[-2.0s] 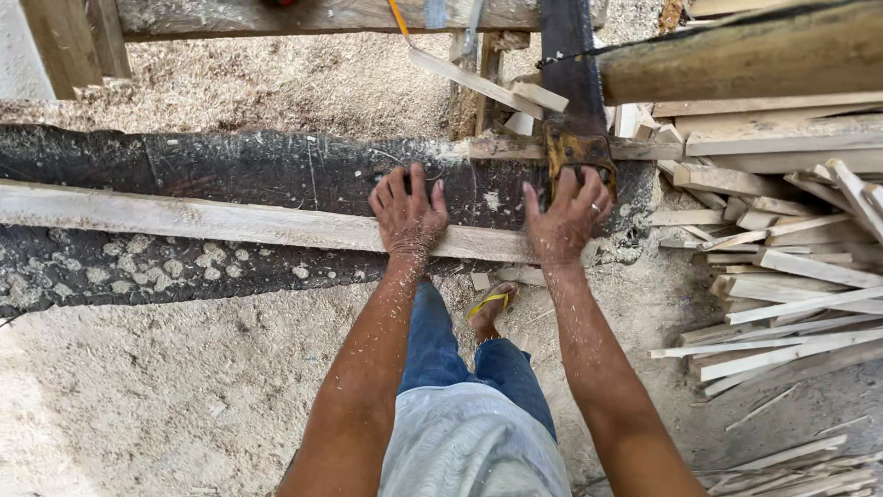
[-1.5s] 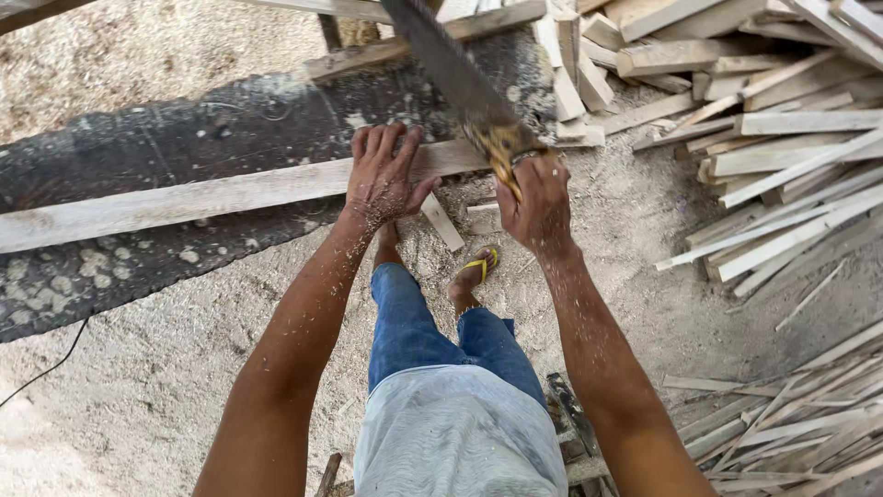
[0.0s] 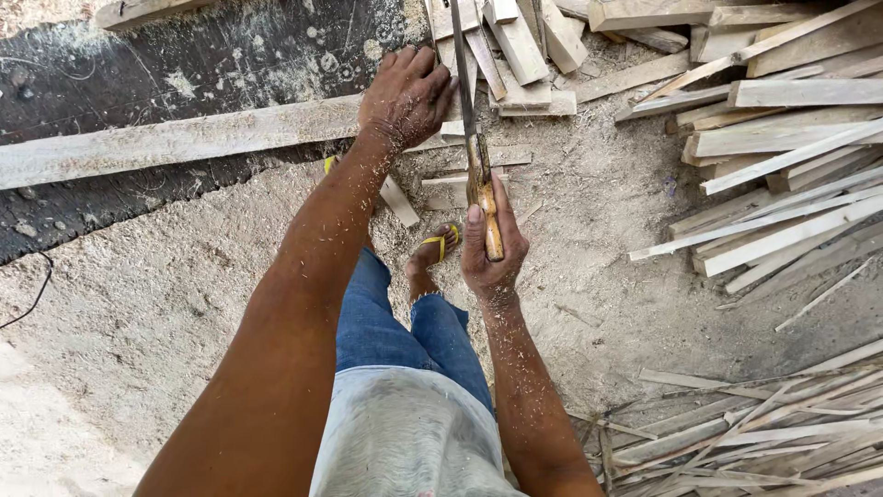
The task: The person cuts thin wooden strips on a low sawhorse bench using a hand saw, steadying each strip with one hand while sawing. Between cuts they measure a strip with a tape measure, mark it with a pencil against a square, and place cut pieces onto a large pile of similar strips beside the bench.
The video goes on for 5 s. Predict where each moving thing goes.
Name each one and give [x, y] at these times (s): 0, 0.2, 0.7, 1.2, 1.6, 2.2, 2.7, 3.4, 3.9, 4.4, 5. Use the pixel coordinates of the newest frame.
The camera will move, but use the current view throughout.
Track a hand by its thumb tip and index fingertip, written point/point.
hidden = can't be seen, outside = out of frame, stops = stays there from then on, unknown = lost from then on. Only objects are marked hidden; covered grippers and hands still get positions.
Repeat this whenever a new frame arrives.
hand saw with wooden handle: [469, 117] [471, 131] [464, 74] [463, 89] [478, 212] [471, 166] [479, 216] [449, 50] [459, 86] [464, 119] [449, 51]
long pale wooden strip: [221, 135] [220, 136] [228, 133] [213, 136] [207, 139] [209, 138] [200, 139] [205, 138] [201, 140] [192, 140] [202, 137]
left hand: [456, 84]/[443, 76] [454, 83]/[441, 78] [449, 94]/[443, 70] [448, 94]/[439, 75] [439, 98]/[442, 72] [448, 94]/[440, 77] [453, 95]/[442, 80] [446, 98]/[440, 73] stops
right hand: [477, 210]/[499, 175] [483, 235]/[504, 199] [471, 170]/[487, 139] [471, 184]/[483, 155] [487, 299]/[508, 268] [482, 252]/[497, 225] [489, 303]/[510, 270] [459, 148]/[474, 117] [465, 169]/[481, 137] [473, 193]/[490, 161] [459, 152]/[477, 119]

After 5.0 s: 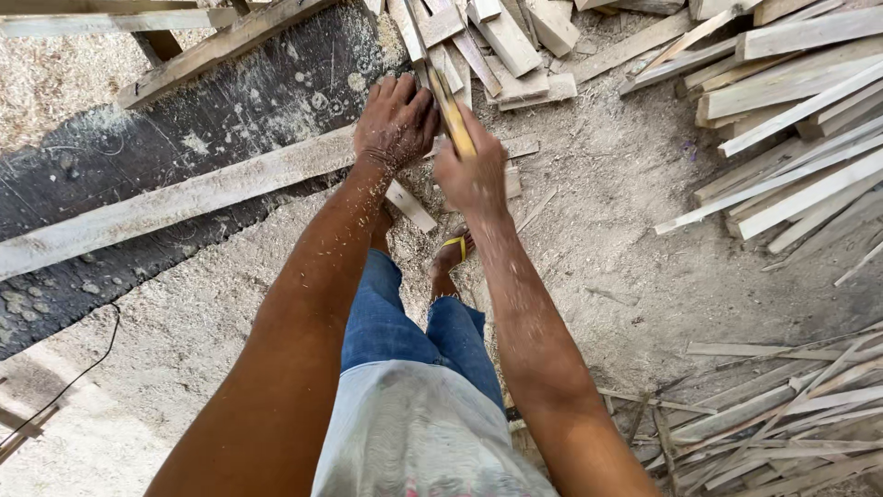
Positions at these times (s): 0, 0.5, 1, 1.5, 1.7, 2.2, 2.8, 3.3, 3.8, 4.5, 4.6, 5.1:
hand saw with wooden handle: [429, 66] [446, 113] [465, 171] [481, 222] [439, 96] [453, 133] [524, 266] [323, 232] outside outside stops
long pale wooden strip: [221, 185] [215, 191] [223, 185] [225, 184] [233, 183] [216, 188] [223, 180] [166, 195] [11, 246] [250, 174] stops
left hand: [436, 109]/[425, 92] [438, 107]/[427, 99] [429, 105]/[428, 91] [416, 108]/[434, 80] [431, 104]/[426, 85] [439, 101]/[428, 89] [436, 101]/[427, 82] [310, 134]/[304, 123] [39, 179]/[36, 176] outside outside outside
right hand: [455, 159]/[466, 125] [470, 198]/[481, 162] [488, 252]/[503, 218] [506, 307]/[520, 269] [464, 186]/[477, 149] [475, 216]/[486, 182] [529, 331]/[546, 302] [419, 295]/[414, 264] [84, 134]/[11, 99] outside outside [52, 52]/[55, 34]

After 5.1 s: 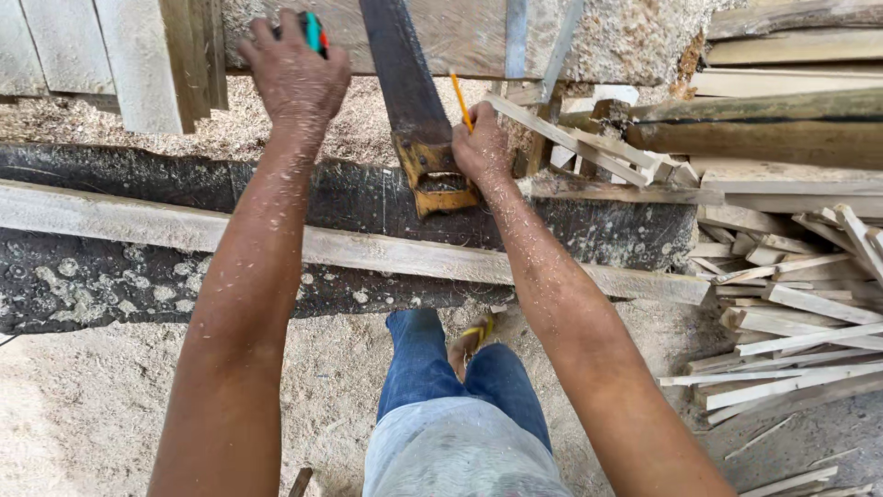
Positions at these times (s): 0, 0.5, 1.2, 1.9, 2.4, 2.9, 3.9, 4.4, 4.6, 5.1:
black and teal tape measure: [304, 34] [537, 273] [553, 267] [480, 254] [477, 255] [479, 256] [454, 258] [363, 100] [342, 26] [307, 23]
orange pencil: [461, 101] [588, 267] [726, 301] [581, 316] [572, 321] [568, 317] [556, 304] [496, 58] [501, 33] [532, 208]
metal try square: [516, 36] hidden hidden hidden hidden hidden hidden [512, 46] [511, 27] [518, 138]
left hand: [335, 48]/[295, 6] [545, 277]/[528, 252] [561, 272]/[531, 247] [495, 258]/[458, 239] [496, 260]/[453, 230] [495, 260]/[455, 231] [477, 263]/[443, 245] [383, 93]/[350, 82] [371, 18]/outside [474, 124]/[448, 68]
right hand: [460, 116]/[472, 108] [543, 273]/[543, 266] [683, 274]/[685, 272] [546, 276]/[554, 272] [538, 277]/[545, 279] [538, 276]/[545, 277] [541, 276]/[534, 266] [491, 56]/[534, 39] [496, 46]/[537, 41] [494, 212]/[497, 213]

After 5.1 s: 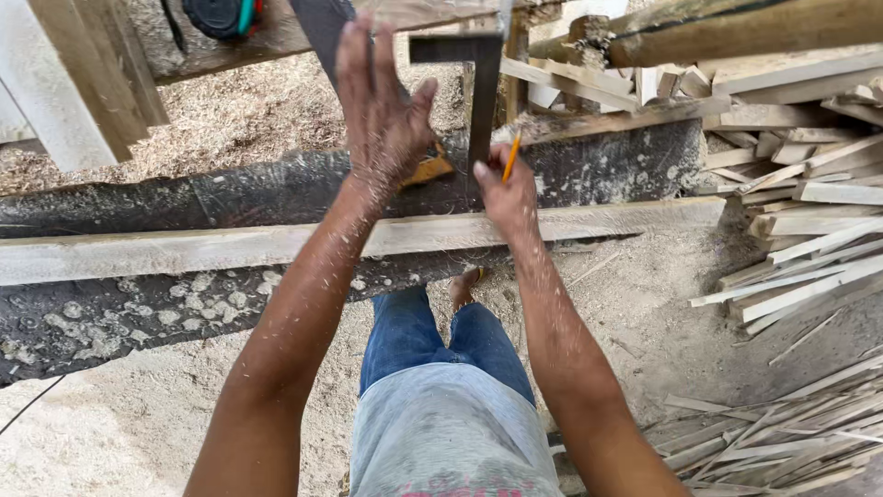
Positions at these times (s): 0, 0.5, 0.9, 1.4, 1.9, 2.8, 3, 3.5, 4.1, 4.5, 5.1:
hand saw with wooden handle: [331, 41] [331, 41] [331, 41] [331, 41] [331, 41] [331, 41] [357, 58] [368, 59] [474, 190] [634, 299] [685, 183]
long pale wooden strip: [373, 237] [373, 237] [373, 237] [373, 237] [373, 237] [373, 237] [373, 237] [373, 237] [420, 231] [453, 199] [519, 168]
orange pencil: [512, 156] [532, 259] [586, 251] [559, 243] [551, 254] [500, 141] outside outside hidden hidden hidden
metal try square: [483, 80] [519, 224] [521, 232] [521, 231] [518, 230] [484, 93] outside outside hidden hidden hidden
left hand: [430, 76]/[384, 18] [520, 204]/[518, 183] [522, 203]/[510, 184] [519, 202]/[510, 182] [520, 200]/[509, 178] [452, 150]/[412, 116] [378, 100]/[319, 74] [384, 107]/[368, 99] [511, 240]/[489, 218] [492, 206]/[500, 172] [593, 173]/[606, 139]
right hand: [477, 167]/[481, 167] [510, 269]/[517, 261] [573, 248]/[558, 239] [549, 226]/[550, 203] [539, 240]/[538, 218] [488, 156]/[495, 147] [445, 25]/[457, 26] outside [563, 300]/[573, 294] [643, 346]/[647, 351] [683, 275]/[680, 280]

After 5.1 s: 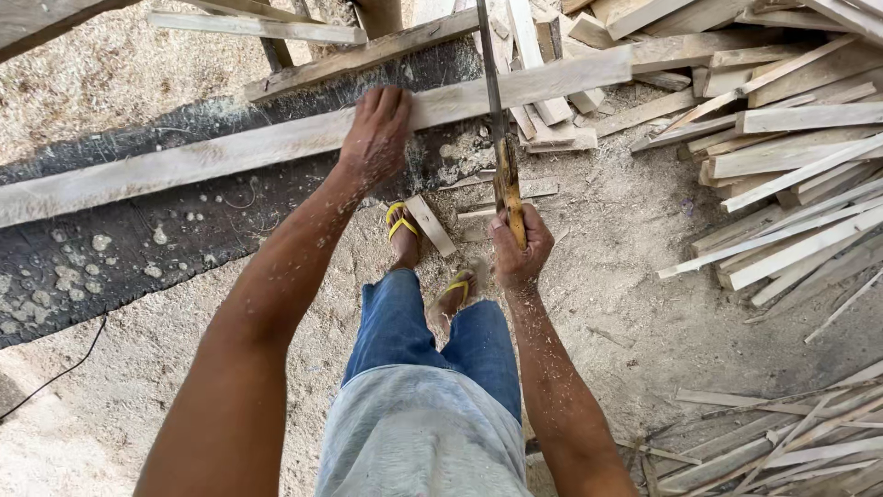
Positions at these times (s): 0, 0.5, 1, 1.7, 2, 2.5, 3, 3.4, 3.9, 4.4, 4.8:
hand saw with wooden handle: [497, 117] [530, 91] [528, 87] [548, 67] [534, 58] [529, 59] [516, 57] [507, 61] [513, 97] [526, 144] [507, 102]
long pale wooden strip: [317, 134] [372, 96] [380, 86] [389, 84] [381, 88] [392, 87] stops
left hand: [411, 128]/[405, 88] [454, 70]/[466, 32] [470, 91]/[482, 18] [496, 78]/[495, 10] [507, 75]/[502, 7] [500, 52]/outside [483, 40]/[440, 35] stops
right hand: [499, 217]/[501, 223] [535, 178]/[538, 182] [537, 176]/[538, 184] [564, 150]/[556, 161] [555, 138]/[547, 146] [559, 139]/[551, 154] [545, 126]/[557, 104] [539, 137]/[549, 105] [550, 186]/[560, 149] [562, 230]/[570, 195] [546, 200]/[553, 167]

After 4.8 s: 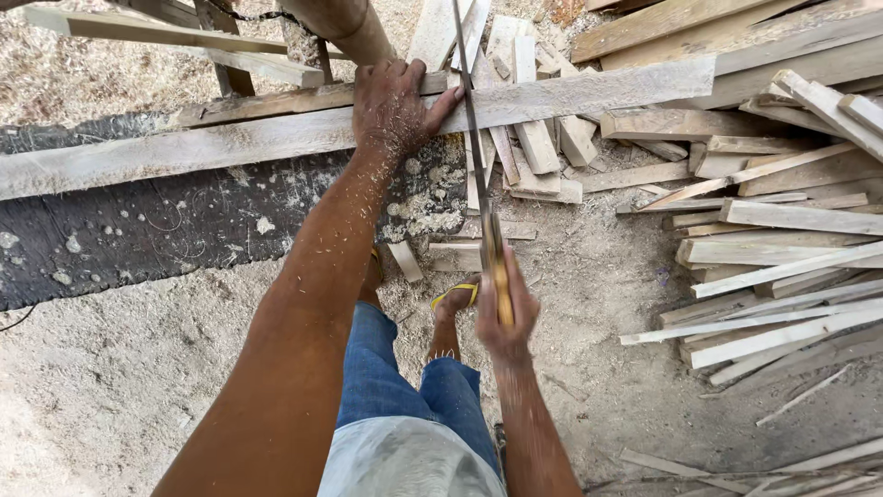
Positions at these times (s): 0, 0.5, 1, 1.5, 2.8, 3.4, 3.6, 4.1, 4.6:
hand saw with wooden handle: [477, 163] [474, 134] [473, 115] [469, 90] [490, 246] [488, 223] [462, 63] stops
right hand: [493, 278]/[506, 245] [484, 239]/[499, 211] [481, 215]/[496, 182] [479, 197]/[493, 163] [510, 345]/[522, 311] [508, 320]/[520, 284] [473, 171]/[485, 134] [477, 177]/[489, 141] [476, 170]/[487, 136]

